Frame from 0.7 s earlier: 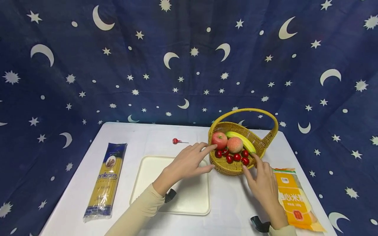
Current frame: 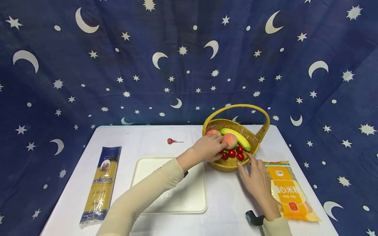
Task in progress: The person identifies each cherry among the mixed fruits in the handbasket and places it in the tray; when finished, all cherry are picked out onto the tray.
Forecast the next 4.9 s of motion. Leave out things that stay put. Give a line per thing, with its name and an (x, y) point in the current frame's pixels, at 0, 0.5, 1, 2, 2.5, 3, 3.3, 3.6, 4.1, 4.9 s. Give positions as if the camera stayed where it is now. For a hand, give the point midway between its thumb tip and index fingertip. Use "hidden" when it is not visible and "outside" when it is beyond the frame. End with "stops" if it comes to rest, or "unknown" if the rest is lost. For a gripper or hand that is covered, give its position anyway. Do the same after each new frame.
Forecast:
dark red cherry: hidden hidden hidden hidden (226, 145) (212, 147) (196, 150) (172, 155) (152, 161) (146, 170)
left hand: (224, 151) (219, 151) (219, 151) (220, 155) (229, 150) (216, 150) (198, 153) (174, 157) (156, 163) (150, 172)

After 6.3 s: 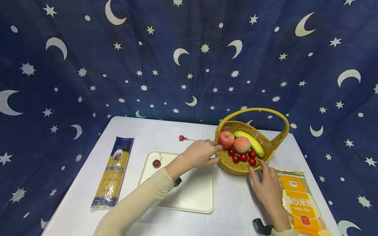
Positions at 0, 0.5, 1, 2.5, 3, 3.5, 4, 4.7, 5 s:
red cherry: (236, 159) (236, 159) hidden hidden (242, 152) (229, 149) (194, 142) (170, 149) (170, 155)
left hand: (220, 155) (233, 156) (241, 155) (240, 157) (246, 156) (234, 149) (198, 144) (174, 150) (173, 157)

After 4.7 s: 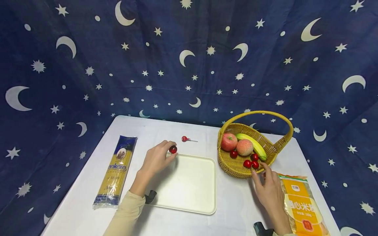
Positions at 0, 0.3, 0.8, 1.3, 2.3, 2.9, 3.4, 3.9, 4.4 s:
red cherry: (173, 149) (173, 156) (173, 161) stops
left hand: (177, 151) (176, 157) (176, 163) (180, 159) (220, 156) (241, 160) (239, 156) (239, 157) (237, 159)

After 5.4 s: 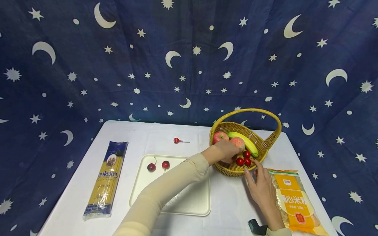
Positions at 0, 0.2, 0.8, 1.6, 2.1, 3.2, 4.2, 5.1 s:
red cherry: hidden (237, 153) (239, 150) (226, 147) (200, 149) (182, 166) (184, 169) (184, 169)
left hand: (236, 159) (238, 157) (241, 151) (228, 149) (203, 151) (185, 166) (177, 157) (228, 151)

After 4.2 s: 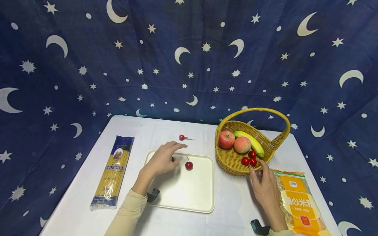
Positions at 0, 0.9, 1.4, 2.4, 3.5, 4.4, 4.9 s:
red cherry: (245, 161) (245, 161) (245, 161) hidden (246, 146) (196, 155) (164, 169)
left hand: (183, 154) (234, 150) (253, 152) (250, 164) (251, 149) (200, 157) (168, 170)

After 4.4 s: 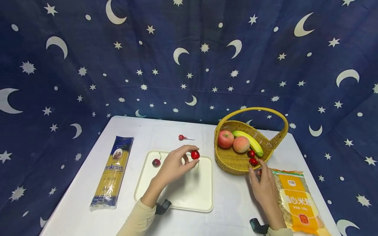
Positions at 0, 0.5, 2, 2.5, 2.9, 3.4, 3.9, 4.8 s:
red cherry: (195, 155) (164, 168) hidden (153, 180) stops
left hand: (199, 156) (168, 169) (170, 168) (217, 157) (239, 155) (253, 157) (254, 158) (249, 164)

